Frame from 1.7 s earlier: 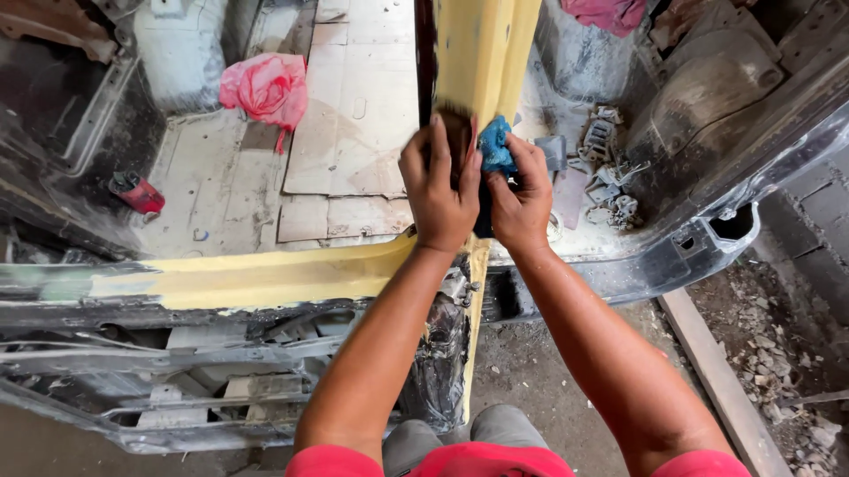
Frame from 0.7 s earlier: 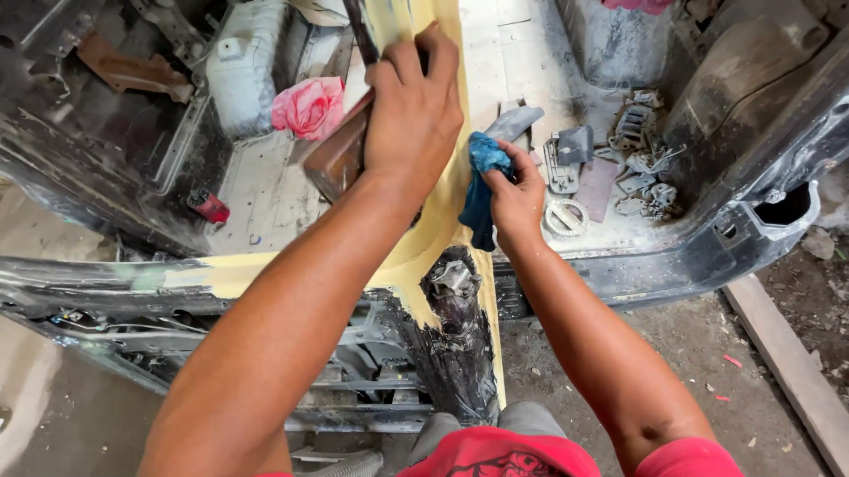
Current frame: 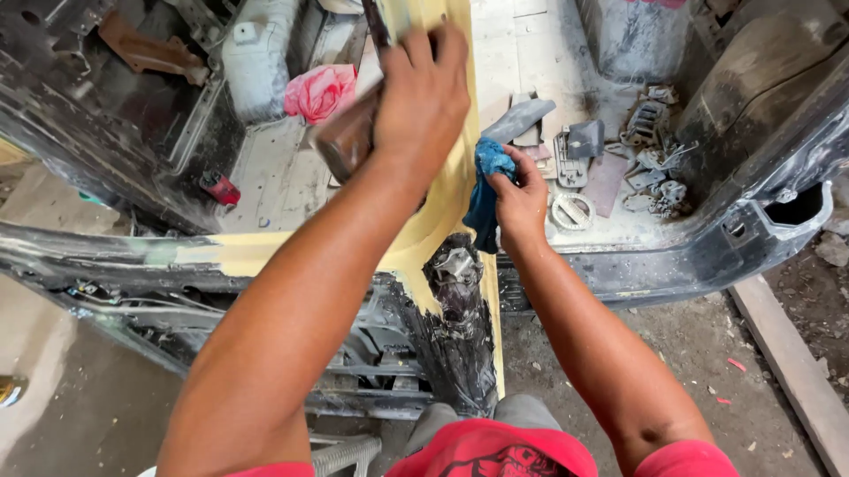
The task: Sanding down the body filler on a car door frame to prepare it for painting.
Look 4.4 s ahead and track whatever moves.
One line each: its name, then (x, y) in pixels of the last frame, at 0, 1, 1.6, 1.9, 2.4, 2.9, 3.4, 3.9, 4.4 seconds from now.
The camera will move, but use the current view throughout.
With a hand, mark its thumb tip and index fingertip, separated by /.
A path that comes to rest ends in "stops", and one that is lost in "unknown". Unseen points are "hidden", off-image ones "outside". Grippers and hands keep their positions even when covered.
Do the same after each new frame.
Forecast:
brown sanding block: (356, 130) (389, 204) (356, 131) (382, 168) (373, 147) (374, 165) (390, 189) (359, 162) (356, 145)
blue cloth: (488, 183) (491, 162) (479, 116) (485, 110) (482, 120) (480, 114) (477, 104) (471, 111) (472, 121)
left hand: (437, 116)/(432, 86) (458, 173)/(454, 137) (444, 83)/(434, 51) (453, 140)/(448, 108) (449, 109)/(440, 79) (437, 125)/(429, 89) (450, 138)/(442, 108) (435, 115)/(435, 73) (434, 90)/(438, 41)
right hand: (488, 179)/(495, 152) (494, 156)/(504, 128) (481, 90)/(474, 68) (482, 90)/(472, 70) (481, 98)/(469, 78) (473, 94)/(467, 83) (472, 88)/(461, 75) (472, 97)/(463, 83) (473, 105)/(465, 93)

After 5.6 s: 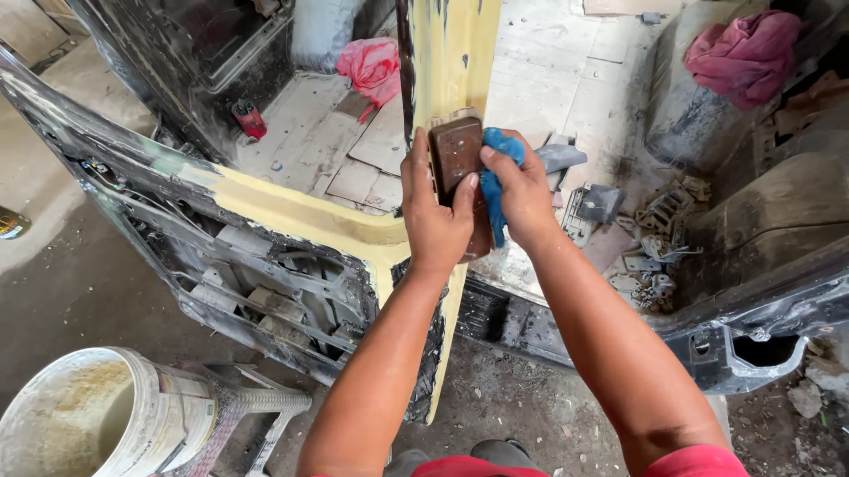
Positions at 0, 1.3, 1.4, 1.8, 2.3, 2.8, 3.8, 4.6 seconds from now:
brown sanding block: (460, 175) (451, 137) (454, 82) (457, 43) (453, 88) (450, 128) (395, 217) (315, 173)
blue cloth: (496, 175) (485, 163) (485, 166) (502, 77) (491, 98) (485, 110) (446, 144) (364, 154)
left hand: (473, 174)/(421, 128) (455, 144)/(423, 112) (460, 103)/(425, 67) (463, 58)/(425, 16) (461, 109)/(425, 76) (460, 138)/(428, 106) (401, 213)/(364, 191) (305, 153)/(272, 122)
right hand: (491, 150)/(485, 138) (475, 146)/(490, 121) (476, 147)/(490, 126) (493, 54)/(501, 35) (485, 78)/(475, 79) (485, 83)/(477, 82) (441, 160)/(459, 129) (364, 162)/(363, 132)

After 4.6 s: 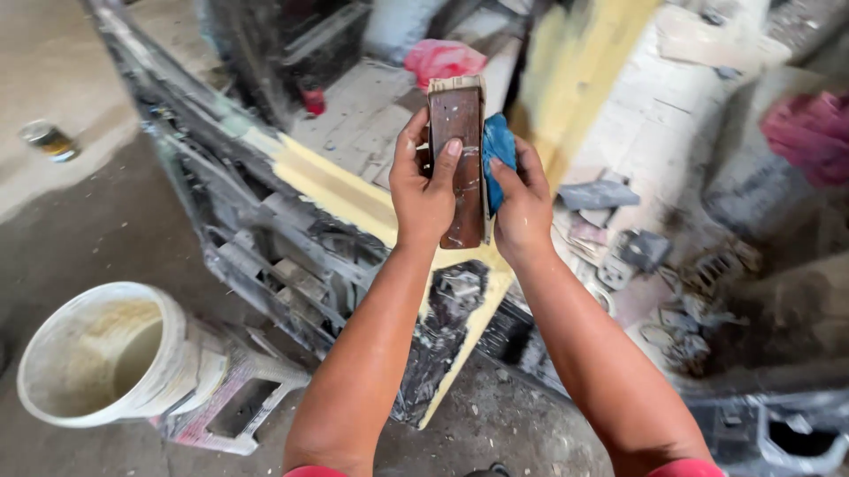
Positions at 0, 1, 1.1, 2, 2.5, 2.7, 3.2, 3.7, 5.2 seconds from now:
brown sanding block: (456, 162) (264, 158) (260, 174) (358, 210) (351, 236) (335, 251) (313, 282) (315, 286) (320, 288)
blue cloth: (497, 154) (293, 135) (281, 147) hidden hidden (297, 230) (285, 260) (285, 284) (273, 290)
left hand: (455, 141)/(430, 107) (264, 154)/(224, 135) (255, 165)/(219, 148) (345, 200)/(331, 204) (327, 227)/(320, 234) (319, 251)/(315, 258) (296, 274)/(286, 280) (286, 272)/(278, 282) (290, 273)/(285, 280)
right hand: (497, 161)/(501, 134) (289, 145)/(293, 120) (277, 158)/(281, 140) (416, 213)/(422, 216) (315, 212)/(318, 224) (302, 215)/(300, 229) (277, 269)/(289, 275) (290, 277)/(302, 272) (289, 273)/(291, 287)

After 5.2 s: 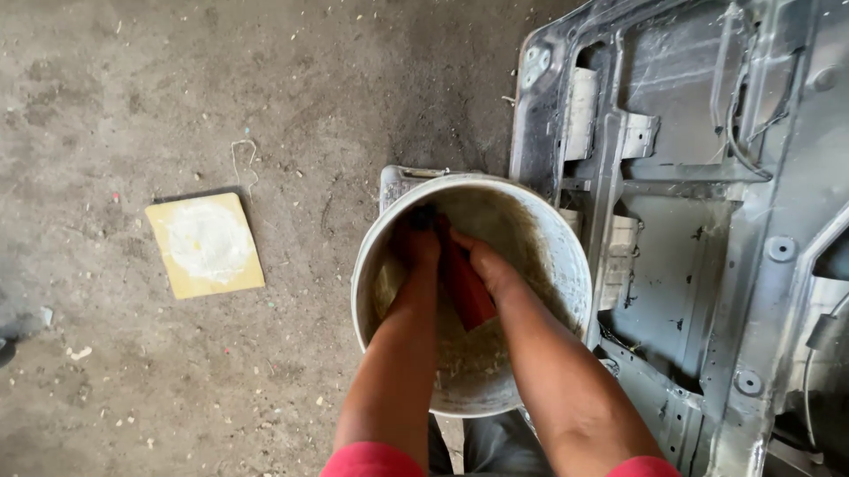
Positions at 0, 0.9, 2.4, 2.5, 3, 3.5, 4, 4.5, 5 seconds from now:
brown sanding block: (464, 281) (455, 263) (500, 232) (500, 231) (534, 236) (664, 254) outside hidden hidden
blue cloth: (422, 219) (434, 209) (471, 196) (465, 195) (511, 197) (658, 196) outside outside outside
left hand: (454, 223)/(443, 215) (467, 234)/(455, 225) (490, 187)/(487, 182) (482, 190)/(477, 196) (533, 186)/(519, 188) (685, 209)/(672, 196) outside outside outside
right hand: (453, 230)/(440, 236) (458, 225)/(459, 229) (492, 198)/(508, 173) (495, 197)/(511, 174) (544, 199)/(551, 176) (706, 234)/(717, 201) outside unknown

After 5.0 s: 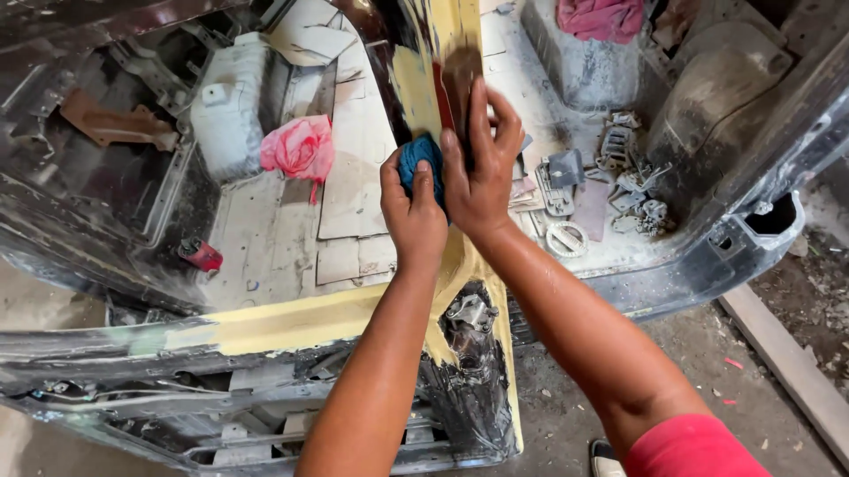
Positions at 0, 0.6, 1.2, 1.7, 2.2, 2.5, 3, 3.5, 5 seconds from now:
brown sanding block: (459, 113) (455, 117) (444, 110) (438, 75) (444, 129) (438, 77) (446, 116) (457, 166) (455, 139)
blue cloth: (421, 163) (418, 162) (409, 164) (410, 164) (409, 170) (411, 169) (392, 98) (399, 114) (399, 123)
left hand: (423, 162)/(413, 146) (416, 158)/(413, 140) (413, 163)/(412, 149) (410, 166)/(410, 151) (411, 166)/(410, 147) (412, 169)/(410, 151) (398, 92)/(377, 65) (407, 112)/(391, 95) (411, 126)/(396, 108)
right hand: (450, 134)/(480, 81) (446, 147)/(478, 95) (434, 135)/(464, 85) (427, 111)/(461, 58) (434, 158)/(463, 110) (428, 108)/(462, 56) (436, 140)/(468, 90) (448, 185)/(474, 141) (444, 175)/(475, 130)

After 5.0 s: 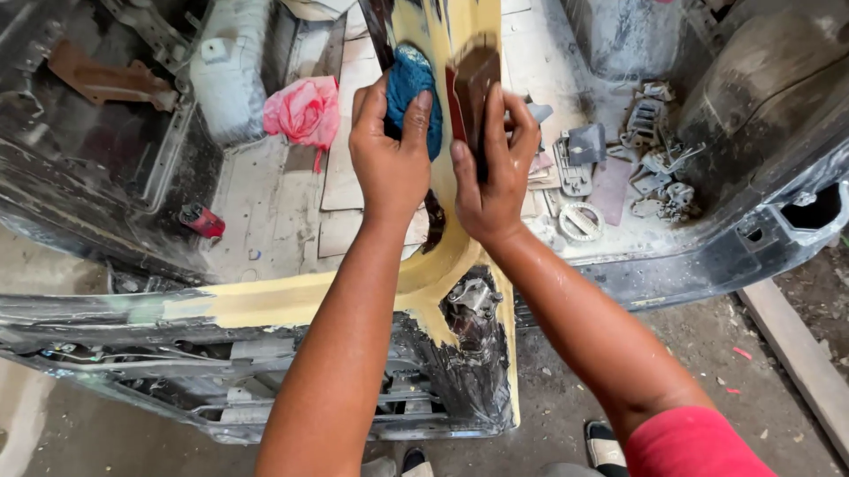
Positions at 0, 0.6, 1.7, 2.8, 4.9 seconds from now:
brown sanding block: (474, 113) (482, 183) (482, 163) (473, 105) (501, 188)
left hand: (426, 99)/(408, 79) (428, 98)/(408, 76) (427, 93)/(405, 67) (428, 96)/(406, 68) (433, 6)/outside
right hand: (461, 154)/(497, 102) (469, 200)/(497, 157) (472, 192)/(498, 146) (458, 139)/(497, 78) (493, 211)/(521, 167)

